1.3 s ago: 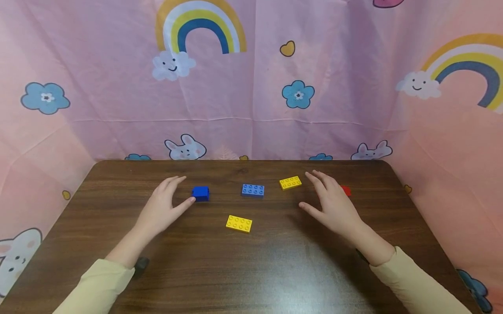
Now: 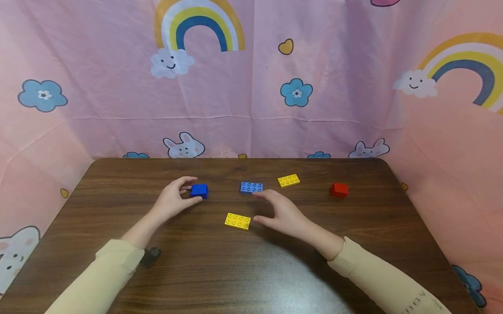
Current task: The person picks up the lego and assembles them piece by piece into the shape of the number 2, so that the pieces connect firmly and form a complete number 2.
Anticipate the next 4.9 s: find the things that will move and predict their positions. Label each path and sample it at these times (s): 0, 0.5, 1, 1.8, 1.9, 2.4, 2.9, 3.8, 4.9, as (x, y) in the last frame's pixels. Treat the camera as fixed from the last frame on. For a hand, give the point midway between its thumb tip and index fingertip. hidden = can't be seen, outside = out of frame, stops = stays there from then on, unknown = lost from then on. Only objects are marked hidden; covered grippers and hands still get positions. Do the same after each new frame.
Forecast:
dark blue square lego brick: (200, 191) (200, 191) (200, 192) (201, 192) (201, 192) (204, 189) (211, 191) (221, 202) (227, 210)
left hand: (191, 188) (191, 190) (191, 191) (192, 191) (192, 190) (195, 187) (203, 190) (212, 199) (221, 210)
right hand: (246, 206) (237, 215) (234, 219) stops

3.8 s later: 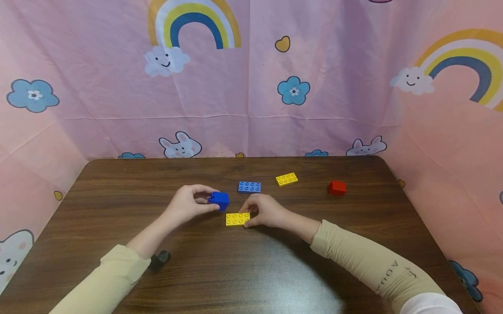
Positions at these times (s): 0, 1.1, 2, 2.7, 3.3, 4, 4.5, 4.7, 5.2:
dark blue square lego brick: (219, 201) (225, 210) (228, 212) (230, 214) stops
left hand: (210, 199) (219, 210) (224, 212) stops

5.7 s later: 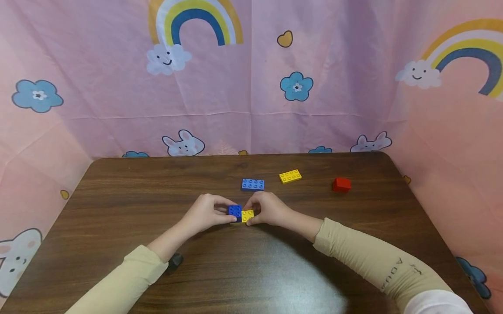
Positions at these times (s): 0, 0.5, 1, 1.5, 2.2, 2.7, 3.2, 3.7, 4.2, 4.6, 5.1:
right hand: (237, 218) (238, 218) (242, 205) (244, 187) (242, 180) (244, 183) (243, 185) (242, 186) (243, 185) stops

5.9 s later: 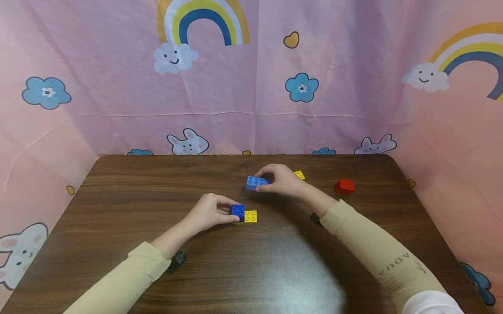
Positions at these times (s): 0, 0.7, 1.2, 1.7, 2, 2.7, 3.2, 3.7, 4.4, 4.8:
light blue long lego brick: (258, 183) (258, 188) (252, 194) (248, 200) (246, 203) (244, 206) stops
right hand: (248, 183) (248, 188) (242, 195) (237, 201) (235, 205) (233, 208) stops

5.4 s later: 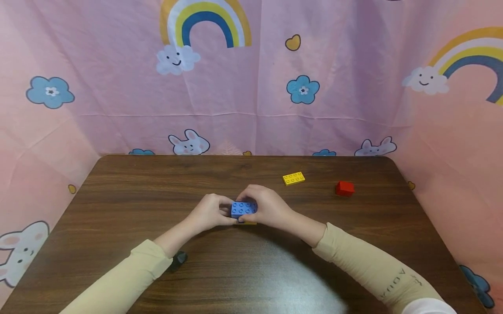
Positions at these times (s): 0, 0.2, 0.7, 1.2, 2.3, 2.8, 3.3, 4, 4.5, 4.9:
right hand: (230, 211) (230, 212) (230, 213) (231, 213) (230, 212) (233, 212) (242, 212) stops

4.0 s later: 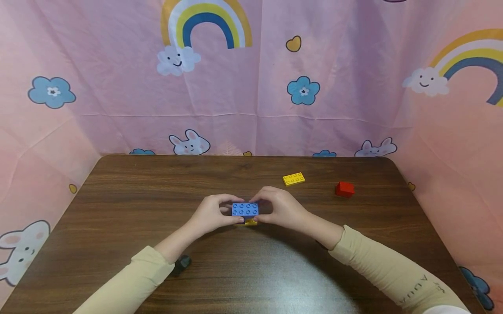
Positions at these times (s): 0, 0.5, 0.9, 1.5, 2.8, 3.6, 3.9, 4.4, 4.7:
right hand: (244, 211) (245, 212) (245, 212) (251, 207) (298, 172) (326, 168) (333, 170) (340, 176) (342, 180)

